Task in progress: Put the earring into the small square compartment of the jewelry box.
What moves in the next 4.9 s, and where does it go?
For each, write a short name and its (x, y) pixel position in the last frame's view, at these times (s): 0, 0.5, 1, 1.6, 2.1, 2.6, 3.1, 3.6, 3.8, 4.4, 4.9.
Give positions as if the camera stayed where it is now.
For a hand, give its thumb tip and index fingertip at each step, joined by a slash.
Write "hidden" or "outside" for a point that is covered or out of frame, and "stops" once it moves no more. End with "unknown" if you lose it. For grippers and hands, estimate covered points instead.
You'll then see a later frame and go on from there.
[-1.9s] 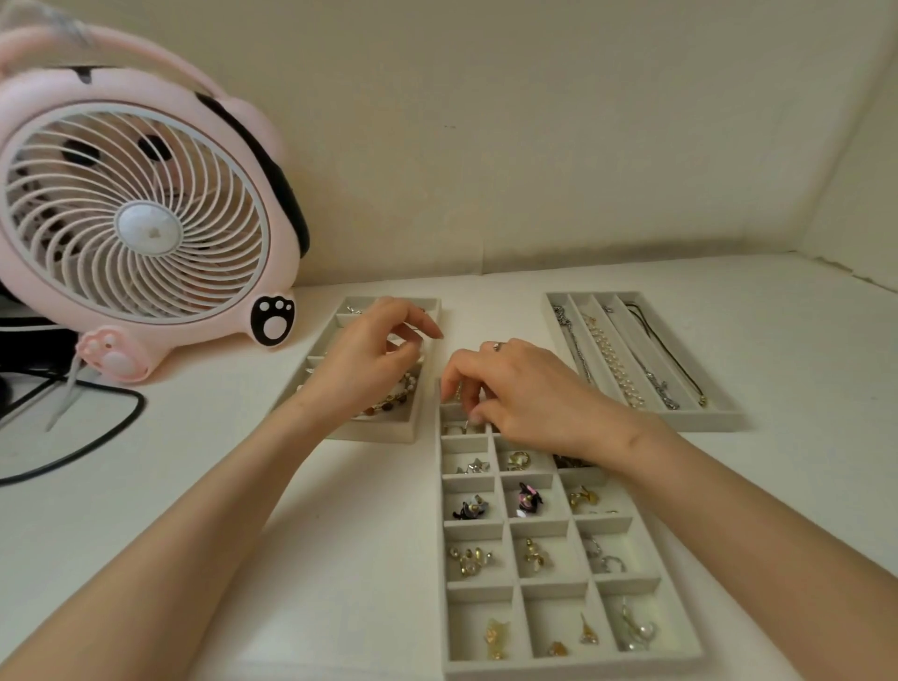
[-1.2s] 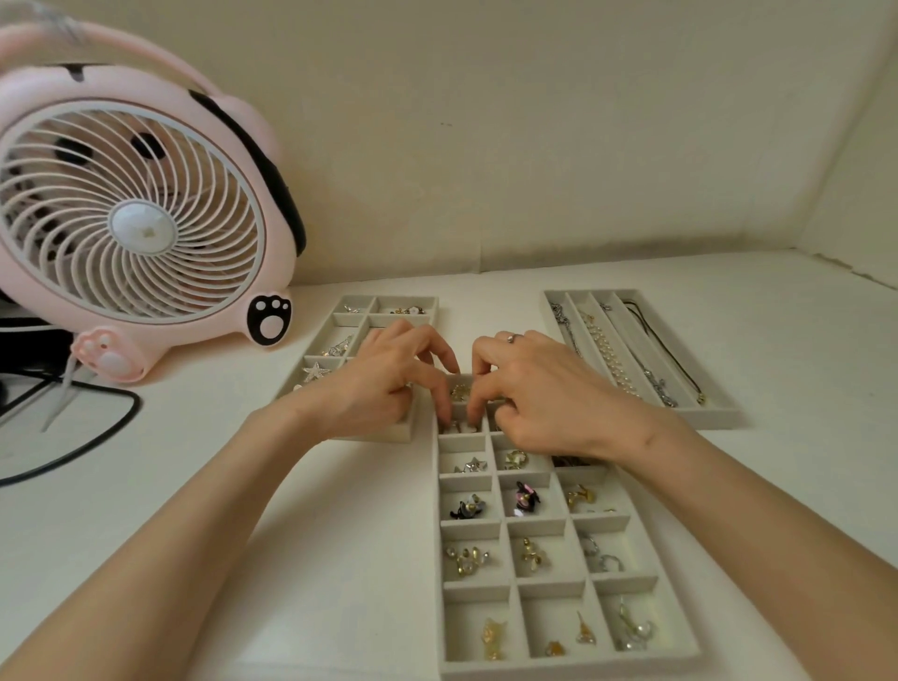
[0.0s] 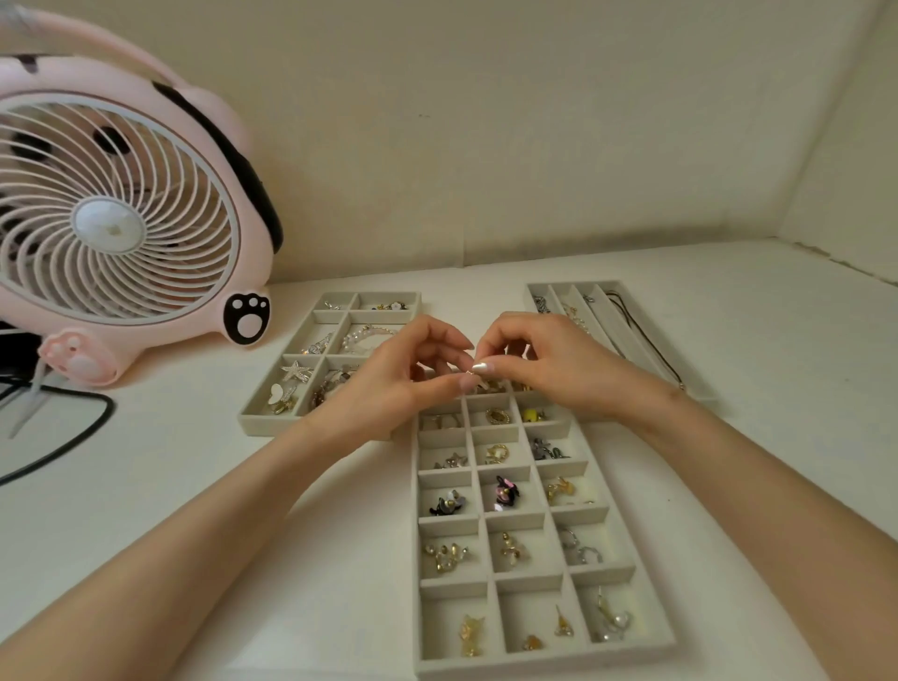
black and white oval cameo earring: (474, 371) (453, 371) (450, 369) (486, 405) (478, 416) stops
black and white oval cameo earring: (497, 417) (497, 417) (504, 412) (517, 341) (513, 342) (507, 340) (500, 379) (499, 417) stops
left hand: (478, 383)/(473, 347) (466, 361)/(458, 352) (464, 355)/(459, 353) (493, 401)/(499, 390) (492, 404)/(493, 397) (458, 394)/(504, 403) (449, 381)/(485, 384) (443, 362)/(469, 358) (445, 362)/(469, 359) (446, 363)/(472, 362) (485, 373)/(505, 364)
right hand: (470, 368)/(474, 368) (479, 399)/(473, 390) (485, 386)/(480, 395) (509, 337)/(502, 331) (509, 343)/(501, 327) (499, 337)/(506, 336) (496, 380)/(493, 374) (483, 413)/(485, 408) (481, 407)/(485, 395) (477, 406)/(482, 395) (534, 414)/(531, 405)

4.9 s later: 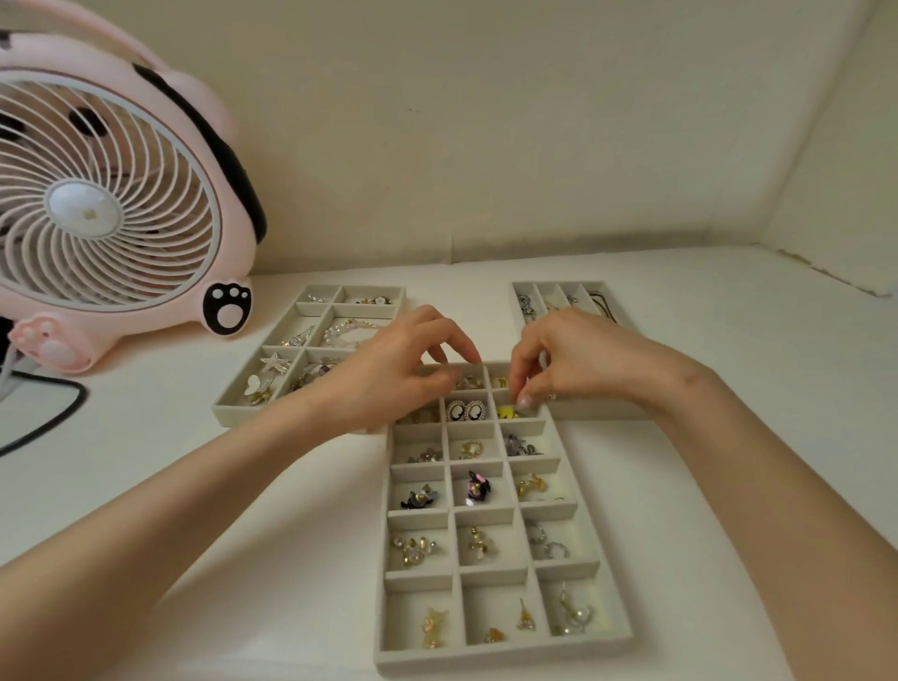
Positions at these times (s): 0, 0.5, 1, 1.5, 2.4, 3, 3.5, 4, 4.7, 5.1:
yellow petal earring: (511, 411) (518, 396) (519, 379) (517, 364) (541, 349) (539, 351) (539, 352) (538, 353) (539, 350) (531, 368)
yellow petal earring: (504, 413) (504, 413) (504, 413) (504, 413) (501, 370) (498, 340) hidden hidden (504, 409) (504, 410)
left hand: (462, 370)/(482, 361) (511, 370)/(508, 364) (515, 387)/(512, 376) (520, 356)/(511, 358) (523, 354)/(522, 359) (490, 327)/(500, 333) (514, 347)/(525, 355) (530, 375)/(522, 376) (506, 374)/(517, 373) (461, 359)/(507, 379)
right hand: (511, 412)/(507, 402) (519, 375)/(520, 379) (516, 364)/(518, 369) (507, 349)/(507, 342) (531, 335)/(537, 334) (529, 338)/(535, 336) (529, 338)/(535, 336) (530, 340)/(536, 338) (530, 338)/(535, 336) (528, 359)/(519, 351)

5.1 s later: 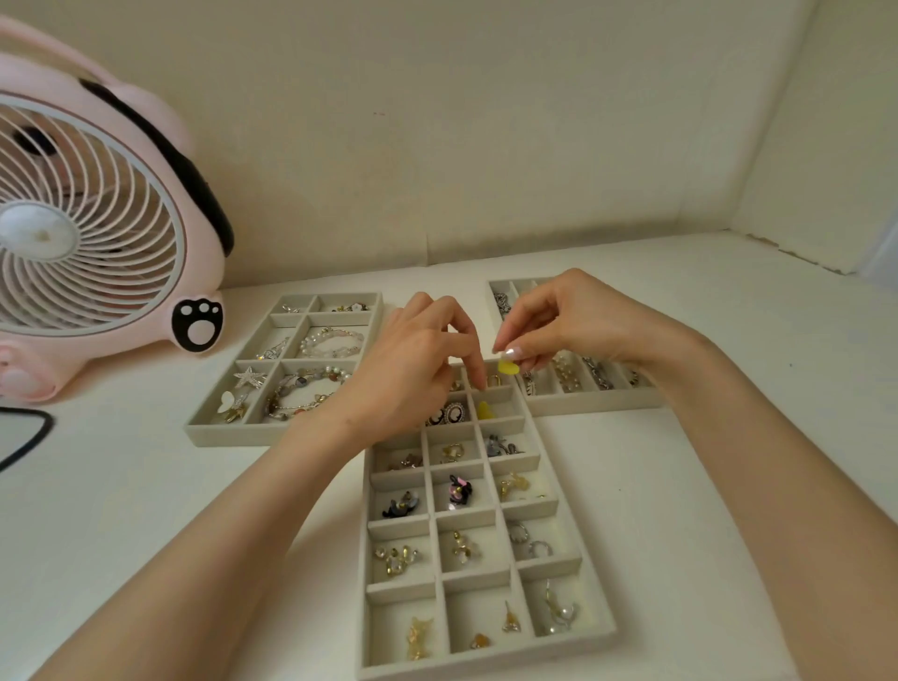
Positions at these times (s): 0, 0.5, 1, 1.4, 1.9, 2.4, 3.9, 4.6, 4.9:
yellow petal earring: (508, 366) (507, 404) stops
silver and purple earring: (508, 447) (508, 447) (508, 447) (508, 447) (508, 447) (508, 447) (544, 349) (557, 359) (515, 384)
silver and purple earring: (495, 444) (495, 444) (495, 444) (495, 444) (495, 444) (495, 444) (496, 442) (502, 386) (500, 378)
left hand: (439, 362)/(485, 379) (424, 336)/(455, 343) (429, 337)/(458, 344) (430, 337)/(459, 346) (431, 339)/(464, 348) (457, 343)/(461, 319) (502, 432)/(508, 426) (501, 359)/(501, 369) (501, 364)/(500, 372)
right hand: (504, 358)/(495, 350) (494, 397)/(485, 393) (489, 405)/(482, 398) (499, 393)/(489, 387) (489, 401)/(488, 389) (470, 372)/(471, 365) (539, 338)/(538, 337) (549, 338)/(543, 335) (498, 397)/(512, 387)

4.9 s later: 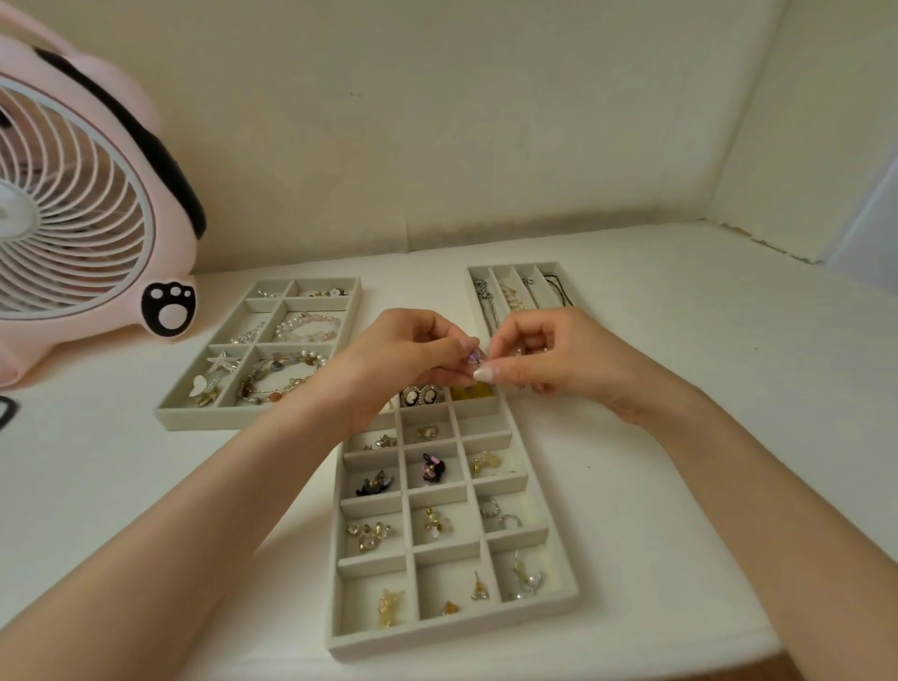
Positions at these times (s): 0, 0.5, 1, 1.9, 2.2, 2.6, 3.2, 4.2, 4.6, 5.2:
silver and purple earring: (488, 365) (481, 402) (485, 425) (474, 422) (469, 419) (469, 423) stops
silver and purple earring: (474, 359) (472, 398) hidden hidden hidden hidden hidden (500, 367) (503, 363) (497, 358)
left hand: (475, 346)/(475, 354) (480, 386)/(475, 394) (471, 372)/(465, 374) (457, 350)/(461, 355) (460, 349)/(462, 353) (463, 348)/(462, 354) (463, 350)/(462, 354) (437, 384)/(488, 411) (443, 386)/(492, 410) (495, 390)/(487, 357)
right hand: (470, 378)/(486, 369) (475, 408)/(480, 406) (467, 421)/(477, 422) (475, 413)/(471, 412) (465, 414)/(456, 407) (463, 417)/(470, 416) (465, 400)/(474, 398) (489, 357)/(489, 346) (494, 351)/(498, 341) (494, 345)/(492, 344)

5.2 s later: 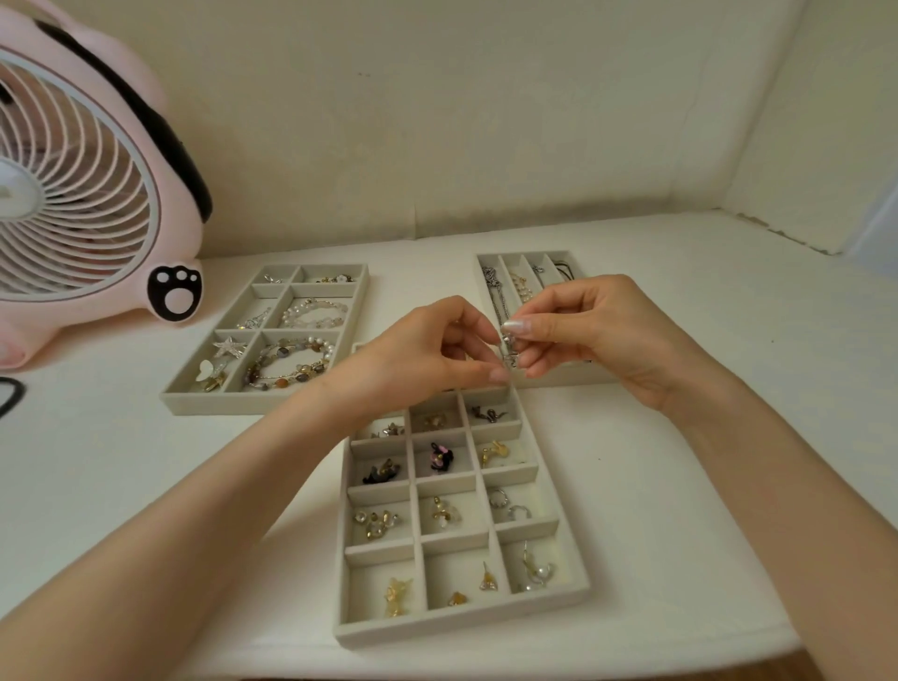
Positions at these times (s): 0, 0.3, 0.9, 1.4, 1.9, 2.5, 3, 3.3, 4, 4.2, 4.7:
silver and purple earring: (508, 347) (508, 348) (498, 344) (495, 343) (491, 370) (489, 405) (489, 414) stops
gold pearl wreath earring: (435, 420) (435, 420) (435, 420) (435, 420) (435, 420) (435, 420) (435, 420) (435, 420) (435, 420) (434, 419) (436, 363)
left hand: (505, 379)/(498, 345) (503, 367)/(501, 345) (493, 353)/(487, 332) (489, 349)/(486, 331) (490, 380)/(486, 367) (491, 418)/(494, 395) (465, 318)/(465, 317) (469, 317)/(467, 317) (460, 307)/(452, 308) (449, 320)/(448, 322) (427, 367)/(433, 337)
right hand: (505, 333)/(504, 333) (507, 340)/(506, 338) (512, 353)/(503, 318) (498, 370)/(487, 339) (496, 385)/(491, 372) (487, 415)/(485, 408) (489, 410)/(487, 412) (483, 408)/(493, 405) (458, 386)/(450, 384) (420, 404)/(417, 399) (428, 356)/(430, 357)

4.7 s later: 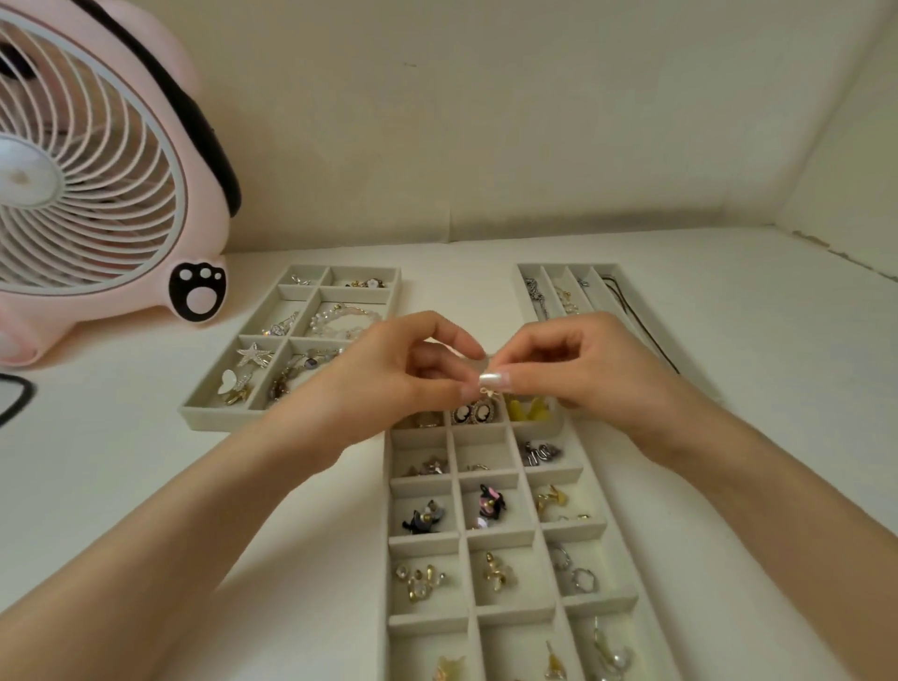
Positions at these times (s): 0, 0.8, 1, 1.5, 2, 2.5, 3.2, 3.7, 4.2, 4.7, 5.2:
gold pearl wreath earring: (487, 392) (456, 358) (453, 354) (451, 361) (483, 450) (472, 462) stops
gold pearl wreath earring: (477, 468) (477, 468) (478, 466) (477, 457) (518, 388) (521, 387) (520, 389) (522, 394) (523, 397) (523, 396) (514, 398)
left hand: (476, 396)/(483, 360) (461, 346)/(476, 338) (456, 330)/(478, 334) (458, 348)/(473, 347) (498, 438)/(511, 438) (488, 455)/(504, 457) (485, 448)/(493, 448) (430, 407)/(480, 441) (438, 412)/(483, 447) (432, 415)/(488, 459) (487, 391)/(490, 374)
right hand: (481, 385)/(484, 386) (466, 453)/(463, 444) (453, 462)/(444, 451) (460, 443)/(463, 444) (507, 376)/(512, 377) (508, 373)/(514, 374) (510, 372)/(517, 376) (509, 380)/(513, 383) (509, 380)/(517, 382) (508, 381)/(513, 382) (504, 385)/(505, 388)

